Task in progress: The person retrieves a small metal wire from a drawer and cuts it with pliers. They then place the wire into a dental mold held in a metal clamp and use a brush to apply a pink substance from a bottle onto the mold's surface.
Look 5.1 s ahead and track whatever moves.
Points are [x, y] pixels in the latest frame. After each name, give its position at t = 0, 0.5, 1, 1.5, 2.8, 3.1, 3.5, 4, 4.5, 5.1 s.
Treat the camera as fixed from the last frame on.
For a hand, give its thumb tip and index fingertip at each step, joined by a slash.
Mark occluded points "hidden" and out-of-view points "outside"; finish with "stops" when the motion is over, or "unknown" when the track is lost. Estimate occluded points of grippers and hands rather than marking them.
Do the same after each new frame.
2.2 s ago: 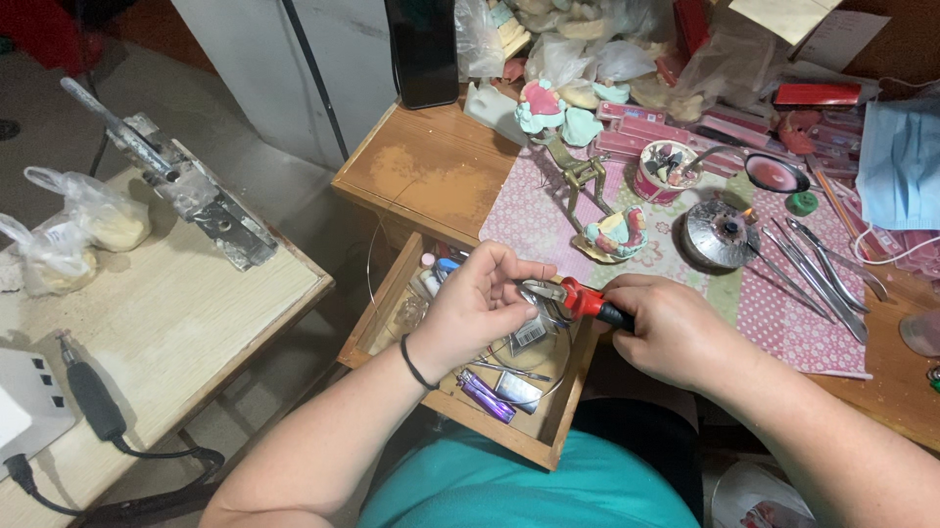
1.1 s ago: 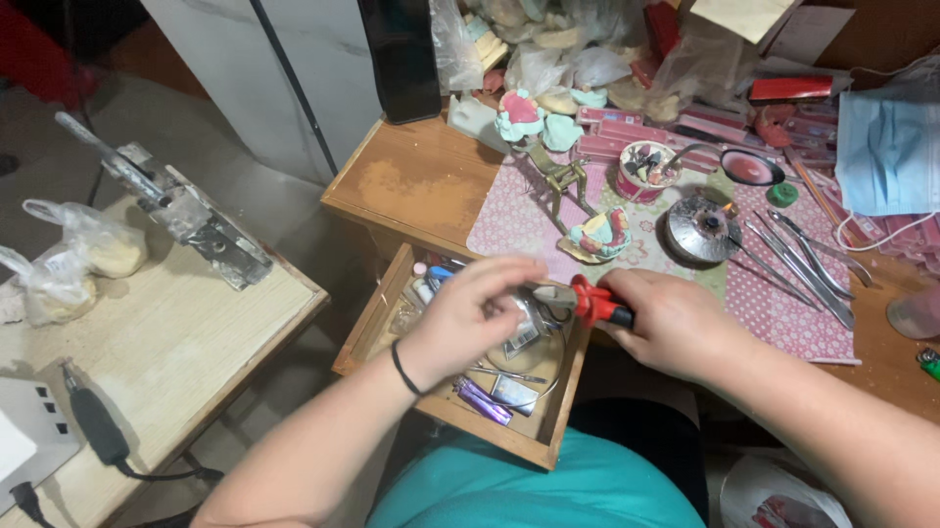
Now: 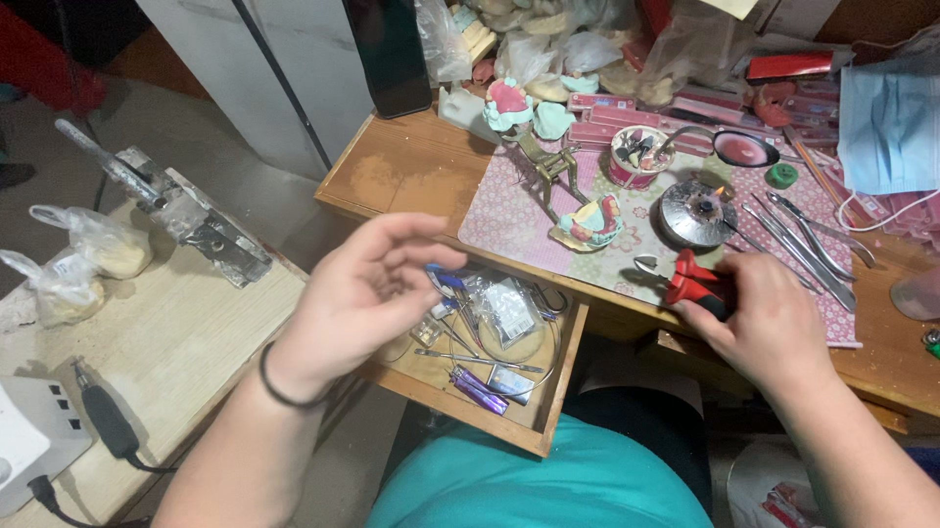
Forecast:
red and black cutting pliers: [695, 287] [718, 281] stops
long curved thin wire: hidden [359, 303] [438, 277] [488, 260] [522, 267] [506, 251] [495, 284] [504, 270] [494, 243] [470, 304]
left hand: [437, 292]/[446, 231] [354, 319]/[321, 244] [335, 241]/[361, 214] [477, 269]/[481, 238] [498, 263]/[493, 270] [496, 255]/[493, 264] [474, 291]/[507, 316] [480, 279]/[496, 275] [439, 259]/[448, 248] [451, 309]/[455, 302]
right hand: [685, 311]/[722, 268] [587, 321]/[583, 293] [564, 219]/[535, 221] [522, 240]/[517, 230] [548, 242]/[520, 261] [513, 256]/[507, 251] [517, 276]/[509, 277] [538, 279]/[527, 278] [539, 253]/[533, 258] [513, 321]/[512, 304]

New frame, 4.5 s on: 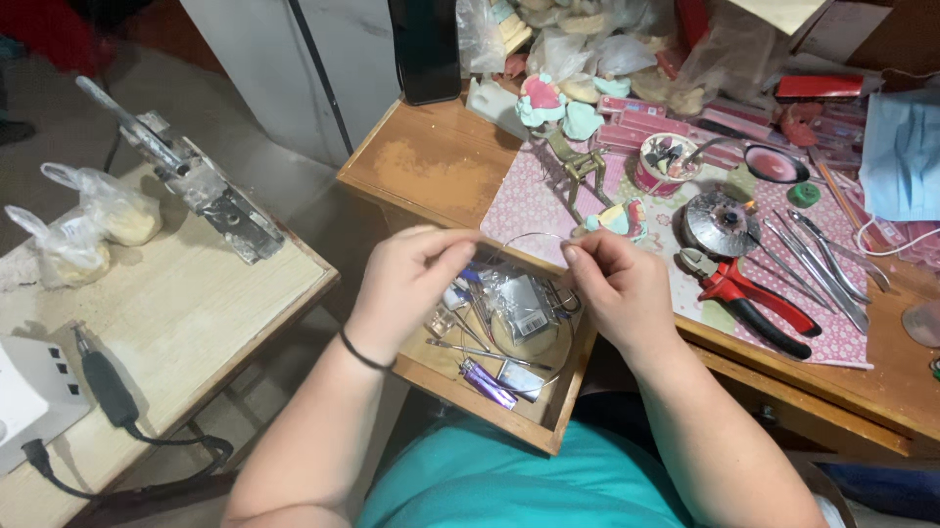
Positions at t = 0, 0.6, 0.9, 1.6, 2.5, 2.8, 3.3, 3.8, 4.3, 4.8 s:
red and black cutting pliers: [740, 290] [740, 290] [740, 290] [740, 292] [864, 192] [855, 195] [861, 201] stops
long curved thin wire: [526, 236] [489, 297] hidden hidden hidden hidden hidden hidden hidden hidden
wooden drawer: [477, 334] [477, 334] [479, 334] [535, 292] hidden hidden hidden hidden hidden hidden
left hand: [472, 247]/[480, 236] [470, 300]/[473, 294] [459, 405]/[466, 311] [488, 289]/[481, 219] [523, 230]/[531, 221] [503, 201]/[513, 206] [600, 242]/[601, 207] [606, 245]/[603, 220] [626, 241]/[624, 219] [635, 247]/[634, 211]
right hand: [570, 250]/[562, 254] [533, 316]/[532, 300] [538, 320]/[530, 310] [743, 312]/[761, 308] [855, 229]/[885, 229] [844, 231]/[885, 234] [833, 276]/[853, 290] [811, 286]/[821, 291] [797, 283]/[800, 281] [858, 287]/[860, 284]

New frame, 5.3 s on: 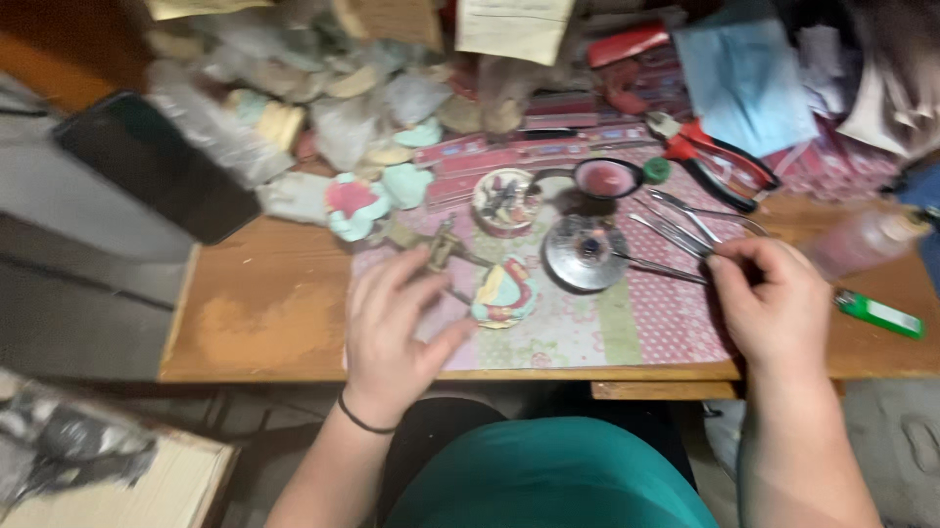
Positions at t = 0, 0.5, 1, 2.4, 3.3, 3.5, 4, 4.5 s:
metal articulator with dental molds: [439, 246] [436, 248] [432, 252] [446, 263] [433, 382] [436, 395] [439, 256] [470, 207]
left hand: [475, 323]/[444, 280] [349, 194]/[326, 231] [352, 193]/[322, 202] [404, 228]/[364, 178] [329, 354]/[407, 369] [402, 449]/[458, 433] [457, 298]/[481, 289] [494, 228]/[526, 237]
right hand: [717, 258]/[721, 256] [718, 260]/[721, 253] [680, 282]/[680, 285] [575, 325]/[605, 276] [517, 395]/[508, 278] [514, 389]/[496, 270] [671, 254]/[675, 252] [716, 281]/[690, 280]

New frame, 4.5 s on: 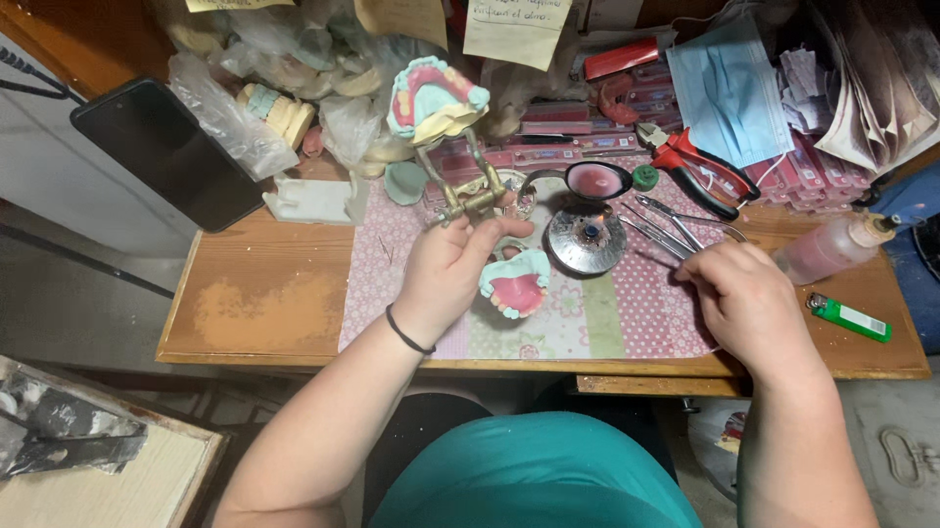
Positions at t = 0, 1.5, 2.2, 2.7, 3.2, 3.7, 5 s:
slim metal wax spatula: [676, 249] [675, 206] [674, 210] [675, 234] [671, 236] [655, 265] [601, 302]
left hand: [496, 219]/[526, 230] [488, 237]/[515, 237] [489, 239]/[516, 236] [490, 241]/[507, 237] [490, 241]/[509, 236] [503, 241]/[519, 234] [504, 244]/[503, 241]
right hand: [705, 282]/[680, 279] [697, 204]/[685, 204] [708, 213]/[687, 210] [703, 232]/[679, 229] [705, 236]/[681, 233] [674, 258]/[649, 257] [606, 311]/[597, 305]

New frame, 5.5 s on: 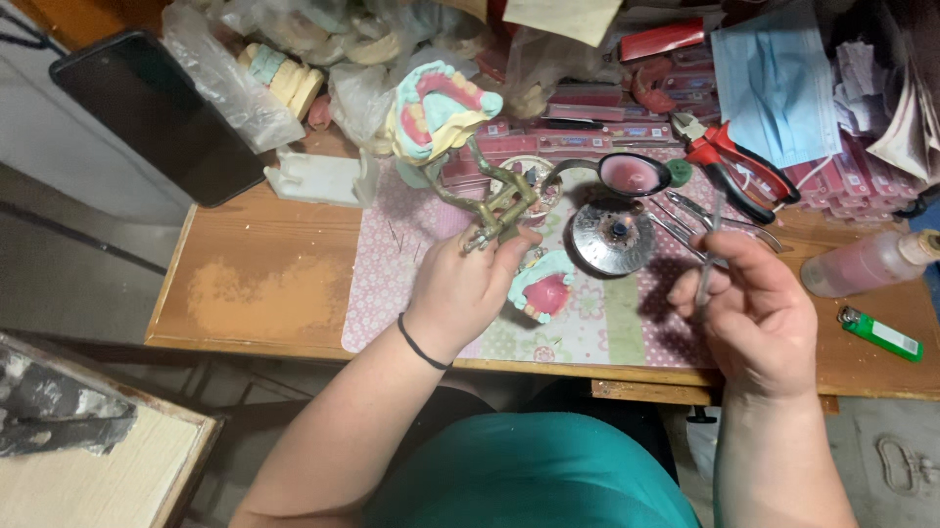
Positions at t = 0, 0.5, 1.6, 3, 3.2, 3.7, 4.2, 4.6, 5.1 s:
metal articulator with dental molds: [502, 207] [496, 209] [482, 251] [467, 216] [467, 220] [457, 219] stops
plastic torch bottle of pink liquid: [864, 264] [864, 264] [864, 264] [864, 264] [883, 258] [594, 327] [575, 326] [575, 324] [581, 321]
left hand: [519, 242]/[530, 238] [524, 242]/[540, 234] [525, 284]/[525, 287] [436, 214]/[457, 168] [434, 215]/[481, 182] [428, 235]/[408, 165] stops
right hand: [712, 312]/[718, 239] [645, 308]/[682, 267] [525, 380]/[582, 275] [859, 278]/outside [831, 268]/[897, 257] [568, 362]/[601, 299] [549, 354]/[587, 301] [547, 351]/[587, 304] [553, 348]/[593, 302]

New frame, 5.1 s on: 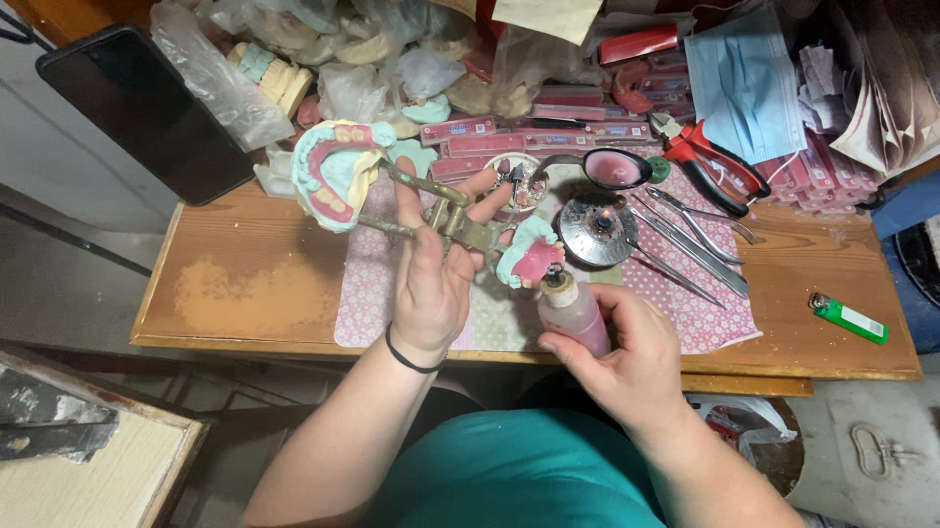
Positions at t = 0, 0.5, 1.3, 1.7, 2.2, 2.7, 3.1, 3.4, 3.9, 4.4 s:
plastic torch bottle of pink liquid: [571, 314] [566, 320] [836, 257] [826, 253] stops
left hand: [420, 232]/[402, 163] [418, 230]/[401, 163] [420, 228]/[408, 165] [420, 224]/[412, 163] [416, 217]/[430, 164] [422, 213]/[434, 165] [424, 213]/[420, 170] stops
right hand: [545, 340]/[582, 295] [542, 346]/[577, 299] [801, 269]/[851, 251] [806, 280]/[840, 291] [515, 308]/[550, 293] [518, 303]/[536, 305] [514, 300]/[525, 300] [515, 296]/[523, 292] [514, 297]/[527, 292] [515, 299]/[533, 290]

